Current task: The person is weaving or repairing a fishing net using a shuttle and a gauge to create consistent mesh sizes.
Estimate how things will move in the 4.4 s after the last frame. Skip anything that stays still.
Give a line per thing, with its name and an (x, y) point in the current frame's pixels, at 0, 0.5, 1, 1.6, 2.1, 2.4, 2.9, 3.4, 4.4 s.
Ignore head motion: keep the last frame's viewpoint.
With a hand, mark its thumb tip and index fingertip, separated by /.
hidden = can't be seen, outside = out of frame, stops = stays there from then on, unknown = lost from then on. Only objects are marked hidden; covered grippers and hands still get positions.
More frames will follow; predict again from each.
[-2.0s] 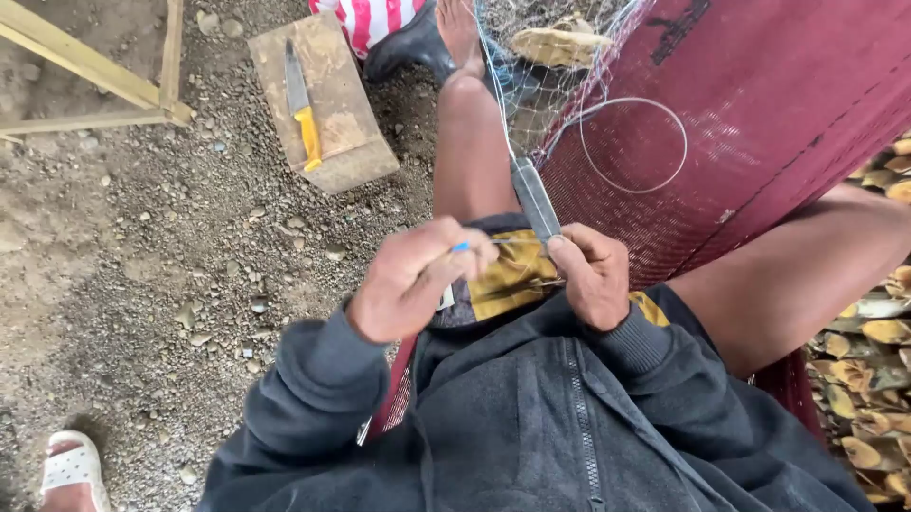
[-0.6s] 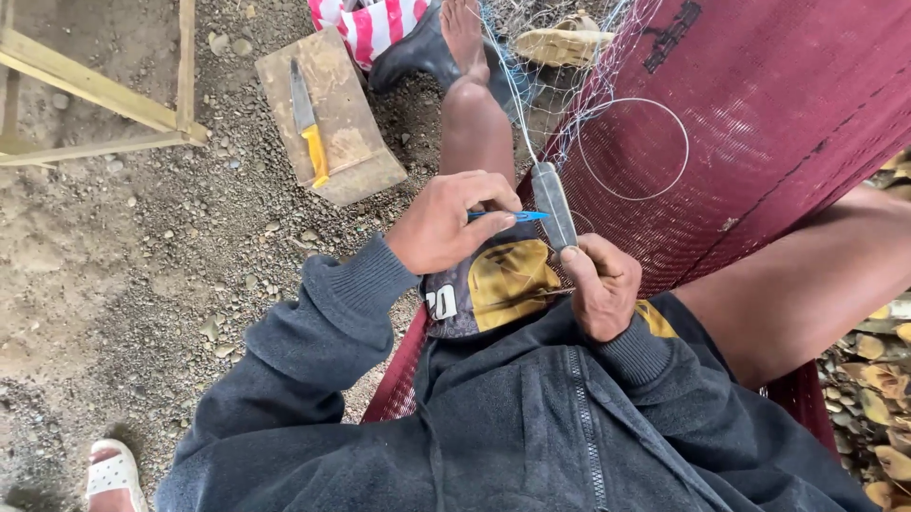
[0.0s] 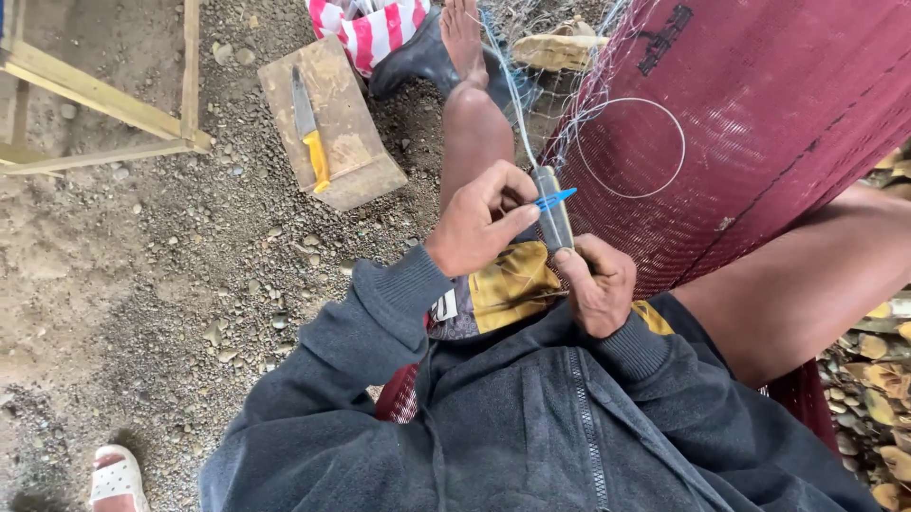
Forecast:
blue netting shuttle: (530, 206) (554, 203) (568, 213) (494, 176) (527, 256) (573, 336) (534, 378) (498, 399) (484, 372)
grey and yellow oblong net float: (552, 210) (553, 219) (541, 227) (548, 221) (533, 204) (542, 208) (532, 218) (550, 215) (567, 214)
clear nylon fishing net with line: (555, 78) (555, 68) (555, 75) (560, 83) (556, 83) (560, 85) (544, 104) (558, 104) (579, 100)
left hand: (536, 206)/(537, 187) (579, 202)/(583, 194) (576, 229)/(592, 207) (542, 221)/(542, 224) (549, 281)/(558, 286) (588, 383)/(594, 389) (556, 399)/(578, 401) (501, 398)/(527, 400) (532, 386)/(544, 383)
right hand: (560, 248)/(562, 261) (554, 245)/(562, 258) (533, 254)/(541, 249) (551, 251)/(560, 264) (552, 249)/(556, 262) (556, 244)/(562, 267) (548, 247)/(557, 280) (573, 244)/(580, 272) (577, 240)/(557, 263)

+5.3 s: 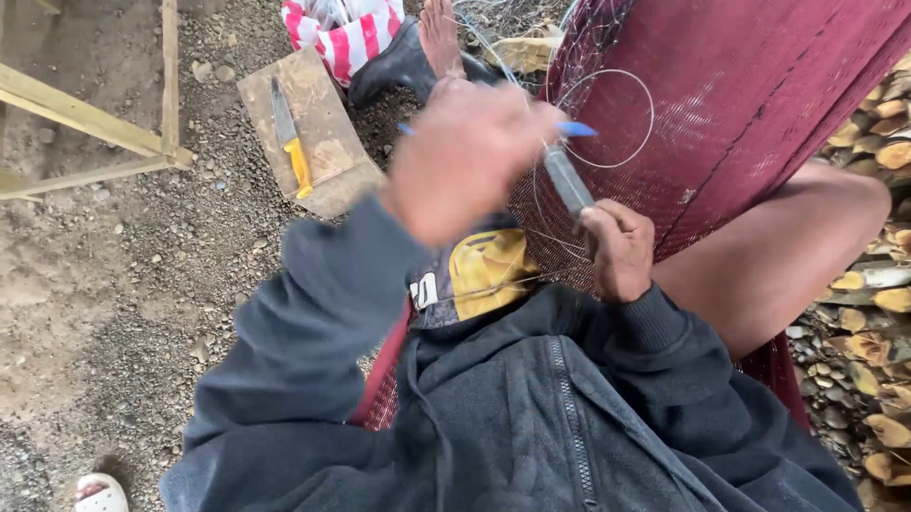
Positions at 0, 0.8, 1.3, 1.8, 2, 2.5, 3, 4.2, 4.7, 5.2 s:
blue netting shuttle: (498, 129) (492, 161) (522, 170) (518, 169) (521, 173) (518, 158) (511, 141) (495, 116) (519, 140) (527, 154)
grey and yellow oblong net float: (568, 183) (555, 185) (558, 183) (561, 179) (563, 178) (553, 181) (549, 181) (553, 176) (550, 185) (547, 189)
left hand: (506, 134)/(559, 118) (508, 171)/(523, 170) (529, 171)/(532, 166) (515, 171)/(517, 162) (520, 172)/(524, 164) (526, 155)/(532, 152) (533, 148)/(540, 150) (515, 122)/(517, 133) (532, 150)/(540, 149) (531, 153)/(541, 147)
right hand: (586, 213)/(578, 236) (571, 216)/(568, 241) (568, 217)/(574, 238) (564, 213)/(571, 234) (563, 212)/(575, 234) (566, 210)/(568, 238) (563, 210)/(563, 238) (570, 204)/(559, 229) (569, 210)/(561, 232) (564, 212)/(563, 238)

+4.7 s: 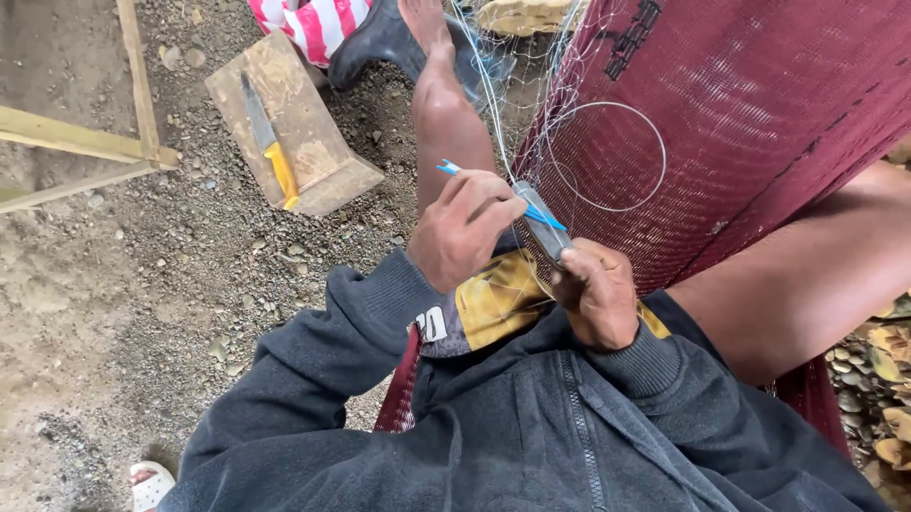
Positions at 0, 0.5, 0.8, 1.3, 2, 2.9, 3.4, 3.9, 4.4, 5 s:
blue netting shuttle: (503, 196) (513, 208) (512, 210) (520, 230) (523, 229) (616, 372) outside (491, 379) (526, 440) (507, 241)
grey and yellow oblong net float: (544, 223) (541, 226) (539, 228) (534, 232) (541, 247) (516, 233) (538, 219) (533, 219) (536, 223) (528, 226)
clear nylon fishing net with line: (535, 85) (533, 87) (532, 90) (530, 91) (522, 84) (522, 92) (529, 90) (520, 88) stops
left hand: (517, 209)/(528, 204) (518, 209)/(530, 198) (505, 204)/(520, 200) (522, 225)/(527, 215) (549, 244)/(548, 242) (652, 401)/(653, 405) (708, 493)/(707, 505) (502, 373)/(523, 355) (547, 407)/(545, 422) (533, 241)/(558, 228)
right hand: (565, 254)/(556, 275) (559, 254)/(559, 280) (557, 253)/(552, 276) (550, 264)/(543, 284) (549, 262)/(553, 288) (534, 265)/(542, 288) (557, 253)/(549, 279) (549, 250)/(542, 272) (555, 244)/(551, 255) (551, 269)/(555, 303)

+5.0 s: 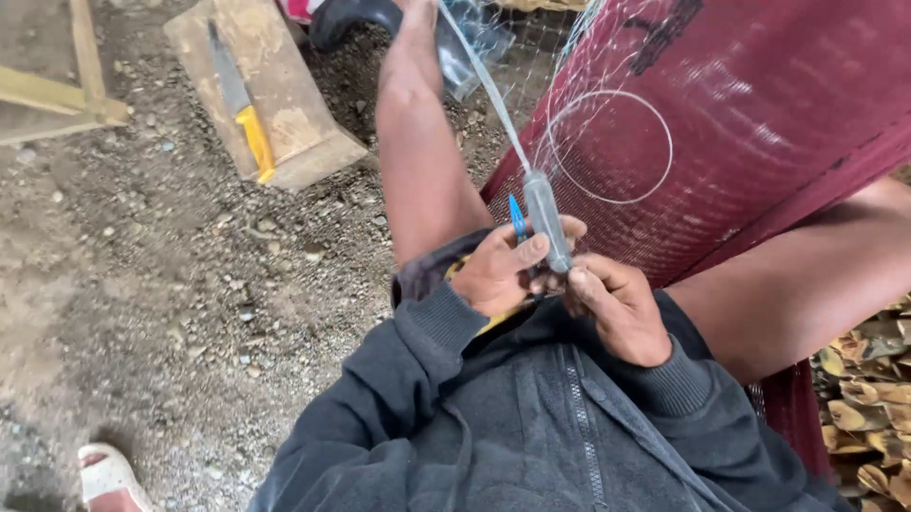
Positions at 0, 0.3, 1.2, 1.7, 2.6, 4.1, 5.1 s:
blue netting shuttle: (521, 236) (540, 217) (526, 217) (480, 198) (468, 198) (448, 224) (460, 214)
grey and yellow oblong net float: (547, 222) (567, 209) (556, 202) (540, 211) (536, 224) (498, 230) (531, 224)
clear nylon fishing net with line: (548, 74) (556, 76) (552, 58) (540, 59) (535, 70) (516, 69) (532, 78)
left hand: (552, 238)/(574, 225) (580, 230)/(596, 215) (569, 213)/(573, 183) (508, 163)/(525, 159) (510, 172)/(520, 181) (466, 201)/(486, 177) (500, 190)/(506, 173)
right hand: (572, 270)/(572, 305) (598, 256)/(592, 274) (602, 262)/(576, 262) (578, 271)/(558, 255) (554, 264)/(550, 258) (575, 262)/(566, 305) (550, 261)/(569, 249)

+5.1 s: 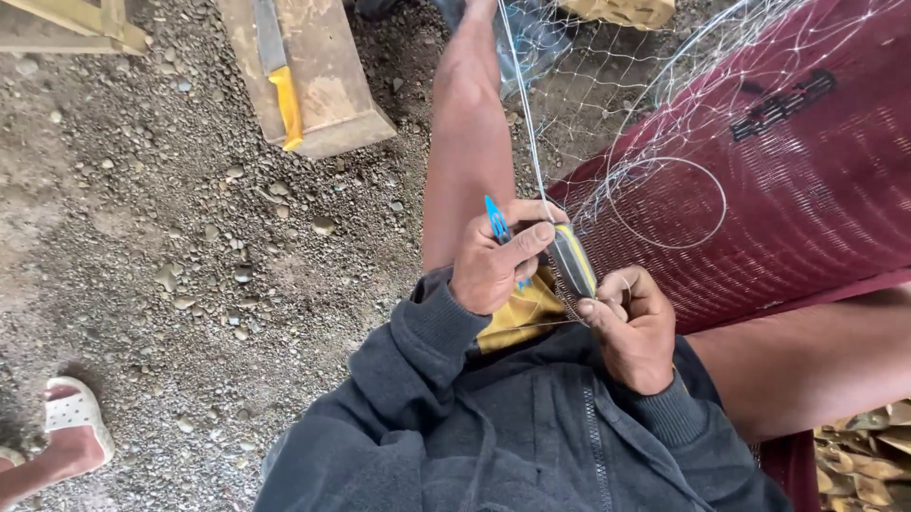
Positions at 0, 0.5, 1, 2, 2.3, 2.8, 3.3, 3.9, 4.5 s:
blue netting shuttle: (504, 239) (521, 246) (528, 264) (502, 229) (494, 225) (422, 284) (392, 400) outside outside
grey and yellow oblong net float: (571, 260) (577, 268) (574, 273) (554, 222) (549, 219) (578, 261) (686, 302) (688, 321) (620, 305)
clear nylon fishing net with line: (605, 114) (612, 119) (606, 115) (606, 82) (587, 85) (613, 135) (639, 223) (669, 190) (634, 186)
left hand: (551, 225)/(558, 207) (578, 254)/(583, 211) (564, 240)/(573, 225) (521, 189)/(535, 172) (517, 182)/(532, 166) (450, 271)/(478, 267) (437, 376)/(464, 382) outside/(458, 497) outside
right hand: (580, 299)/(601, 290) (582, 313)/(599, 310) (639, 305)/(613, 328) (612, 321)/(638, 253) (586, 279)/(560, 297) (607, 314)/(576, 323) (745, 349)/(718, 371) (742, 375)/(739, 358) (650, 353)/(669, 335)

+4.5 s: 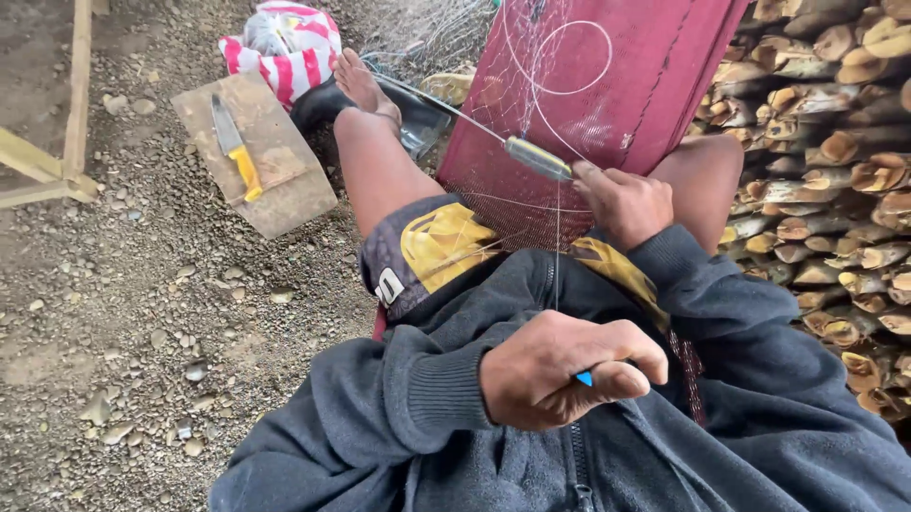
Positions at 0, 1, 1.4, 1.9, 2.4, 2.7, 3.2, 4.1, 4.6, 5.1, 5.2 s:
blue netting shuttle: (584, 377) (683, 368) (679, 346) (715, 310) (509, 214) (520, 198) (513, 194) (450, 146) (500, 195) (511, 191) (511, 194)
grey and yellow oblong net float: (539, 158) (497, 174) (488, 168) (489, 175) (513, 159) (505, 156) (484, 153) (489, 159) (478, 157) stops
clear nylon fishing net with line: (505, 54) (482, 67) (468, 61) (462, 62) (482, 57) (474, 56) (449, 50) (448, 47) stops
left hand: (637, 382)/(658, 378) (779, 440)/(757, 387) (779, 413)/(743, 356) (780, 376)/(771, 324) (522, 212)/(534, 201) (522, 196)/(524, 188) (516, 190)/(514, 175) (448, 140)/(461, 130) (507, 194)/(503, 185) (509, 194)/(501, 170) (507, 198)/(502, 171)
right hand: (576, 185)/(579, 160) (528, 196)/(524, 201) (523, 188)/(521, 199) (528, 188)/(516, 199) (581, 159)/(541, 171) (572, 158)/(532, 169) (553, 158)/(516, 170) (547, 160)/(507, 165) stops

